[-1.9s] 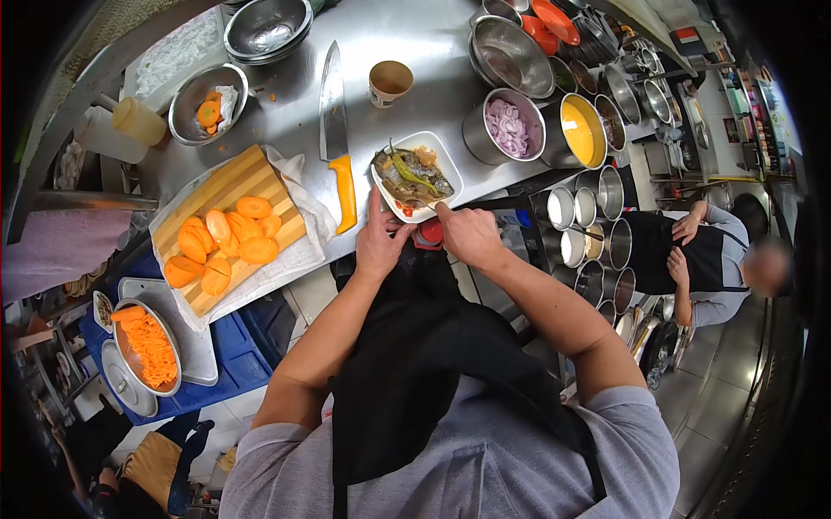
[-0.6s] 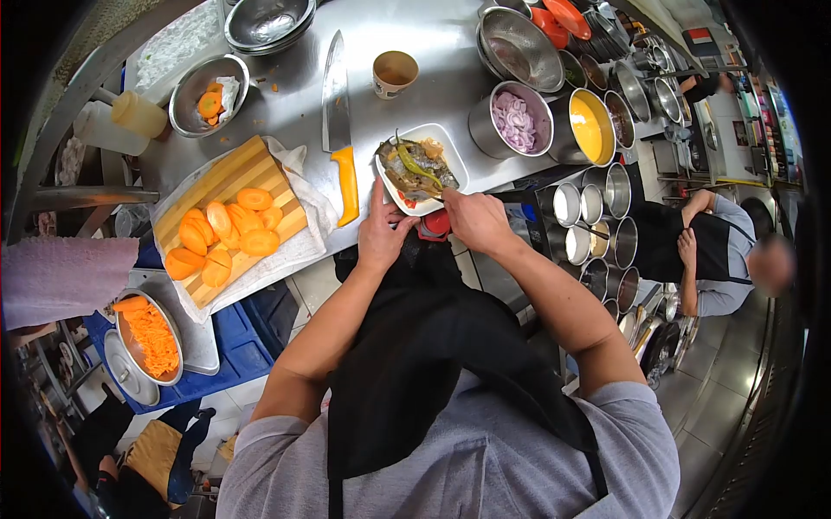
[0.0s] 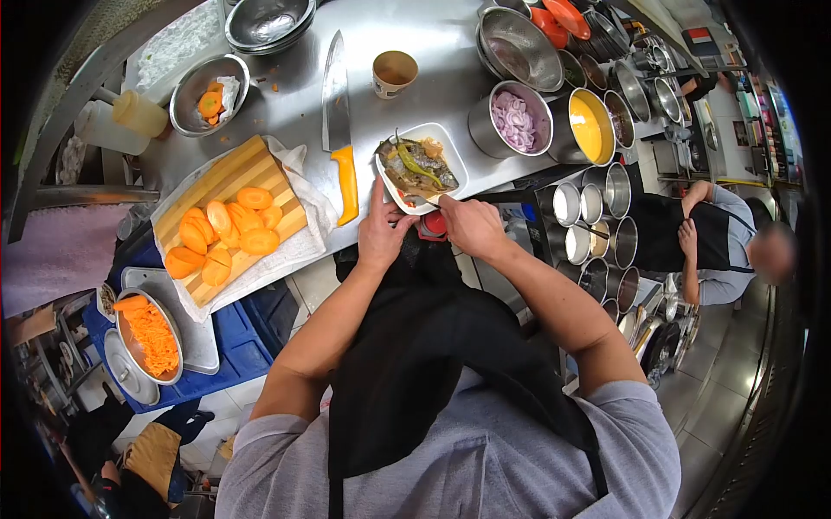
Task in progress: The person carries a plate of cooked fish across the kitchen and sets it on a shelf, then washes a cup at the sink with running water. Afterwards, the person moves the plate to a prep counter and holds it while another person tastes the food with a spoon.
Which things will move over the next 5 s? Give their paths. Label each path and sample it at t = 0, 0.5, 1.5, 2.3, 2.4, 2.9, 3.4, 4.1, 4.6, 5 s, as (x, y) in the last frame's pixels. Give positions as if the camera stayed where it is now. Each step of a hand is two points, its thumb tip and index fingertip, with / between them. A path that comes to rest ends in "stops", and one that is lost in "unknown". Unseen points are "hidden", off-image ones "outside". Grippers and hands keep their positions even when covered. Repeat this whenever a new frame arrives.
metal spoon: (427, 201) (432, 194) (423, 193) (437, 181) (439, 181) (423, 193) (423, 193) (436, 184) (439, 187) (443, 190)
left hand: (415, 219)/(377, 176) (415, 219)/(377, 176) (417, 218)/(377, 176) (419, 217)/(378, 176) (419, 217)/(378, 177) (418, 217)/(377, 177) (417, 217)/(378, 176) (404, 209)/(369, 174) (386, 163)/(380, 146) (386, 178)/(378, 156)
right hand: (446, 211)/(449, 209) (447, 203)/(448, 202) (440, 206)/(438, 206) (460, 203)/(451, 194) (465, 202)/(455, 193) (445, 209)/(438, 203) (448, 212)/(434, 204) (461, 203)/(452, 192) (456, 202)/(452, 196) (460, 203)/(456, 198)

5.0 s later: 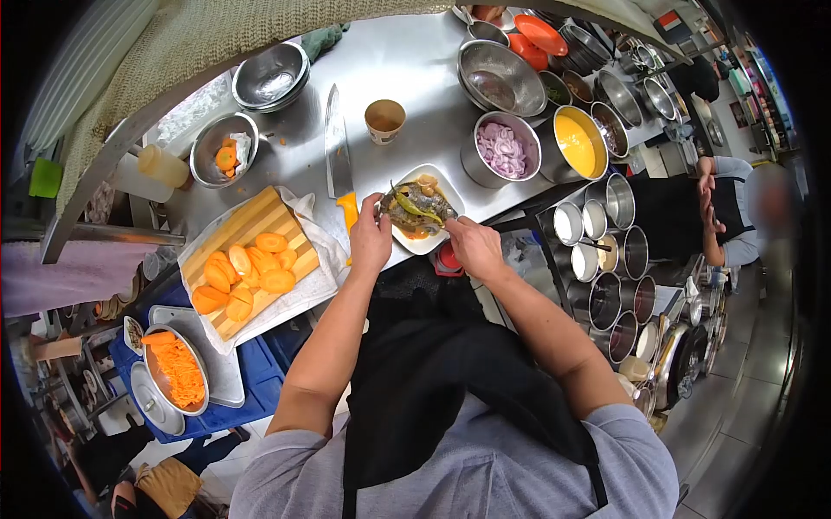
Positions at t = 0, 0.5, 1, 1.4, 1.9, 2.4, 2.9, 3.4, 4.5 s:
metal spoon: (439, 224) (440, 232) (439, 232) (437, 227) (442, 212) (443, 215) (445, 219) (438, 233) (448, 244)
left hand: (387, 218)/(378, 199) (385, 222)/(373, 205) (381, 219)/(369, 194) (366, 212)/(369, 189) (390, 189)/(391, 178) outside/(493, 488) (385, 246)/(382, 233) (398, 231)/(377, 221) (392, 220)/(374, 204)
right hand: (456, 234)/(452, 230) (455, 231)/(455, 229) (464, 232)/(459, 229) (458, 229)/(453, 227) (454, 210)/(449, 208) (464, 228)/(457, 223) (459, 223)/(457, 221) (461, 235)/(458, 230) (467, 252)/(463, 247)

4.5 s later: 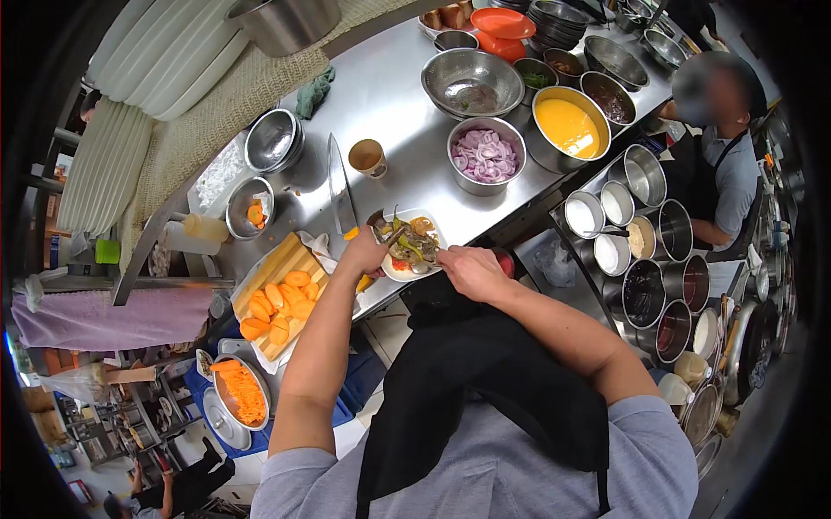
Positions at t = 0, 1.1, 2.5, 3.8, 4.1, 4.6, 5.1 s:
metal spoon: (430, 261) (416, 235) (413, 241) (436, 249) (431, 266) (421, 238) (419, 236)
left hand: (383, 247)/(371, 234) (393, 272)/(387, 257) (395, 265)/(390, 256) stops
right hand: (450, 266)/(447, 262) (435, 247)/(432, 242) (436, 240)/(429, 234) (457, 262)/(450, 253) (451, 271)/(447, 266) (437, 246)/(433, 240) (440, 242)/(434, 236)

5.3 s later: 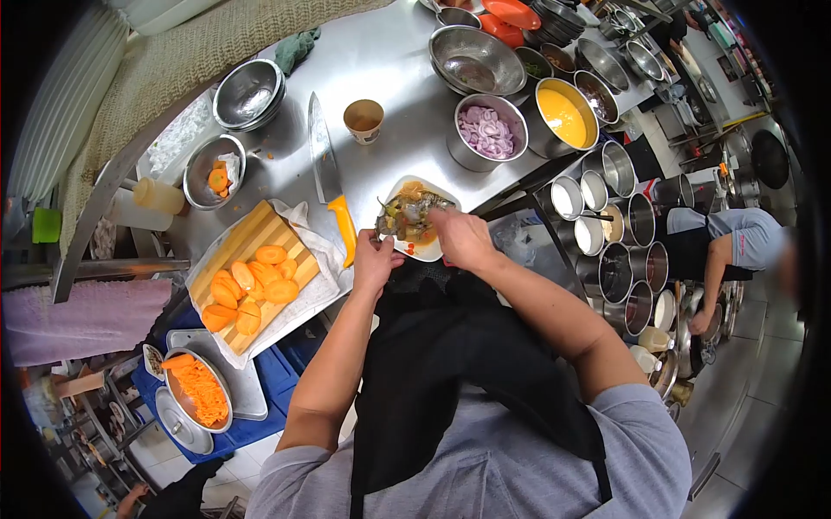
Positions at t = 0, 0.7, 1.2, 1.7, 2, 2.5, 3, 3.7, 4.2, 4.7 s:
metal spoon: (419, 213) hidden hidden (435, 224) (422, 247) (424, 244) (423, 248) (436, 224) (443, 209) (434, 236)
right hand: (445, 226)/(437, 220) (427, 224)/(421, 218) (433, 234)/(418, 224) (453, 237)/(445, 229) (452, 247)/(441, 243) (458, 248)/(441, 241) (452, 256)/(437, 250) (464, 227)/(454, 223) (460, 207)/(449, 206) (460, 226)/(449, 226)

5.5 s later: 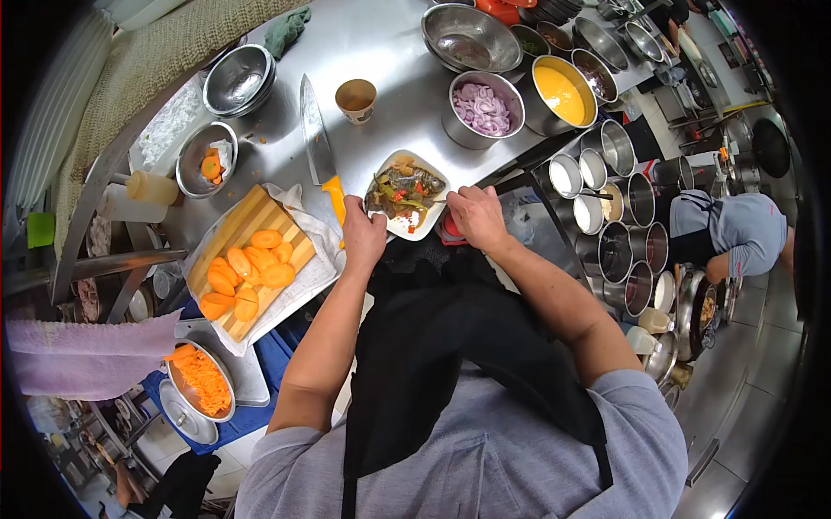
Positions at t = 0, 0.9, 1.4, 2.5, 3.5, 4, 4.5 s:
metal spoon: (432, 201) (407, 184) (431, 193) (440, 198) (442, 186) (434, 199) (428, 214)
left hand: (375, 214)/(362, 206) (376, 209)/(365, 205) (386, 206)/(369, 183) (380, 212)/(366, 193) stops
right hand: (453, 206)/(454, 206) (432, 187)/(427, 181) (451, 196)/(453, 196) (460, 195)/(461, 193) (458, 185)/(460, 184) (459, 190)/(461, 189) (451, 208)/(454, 207)

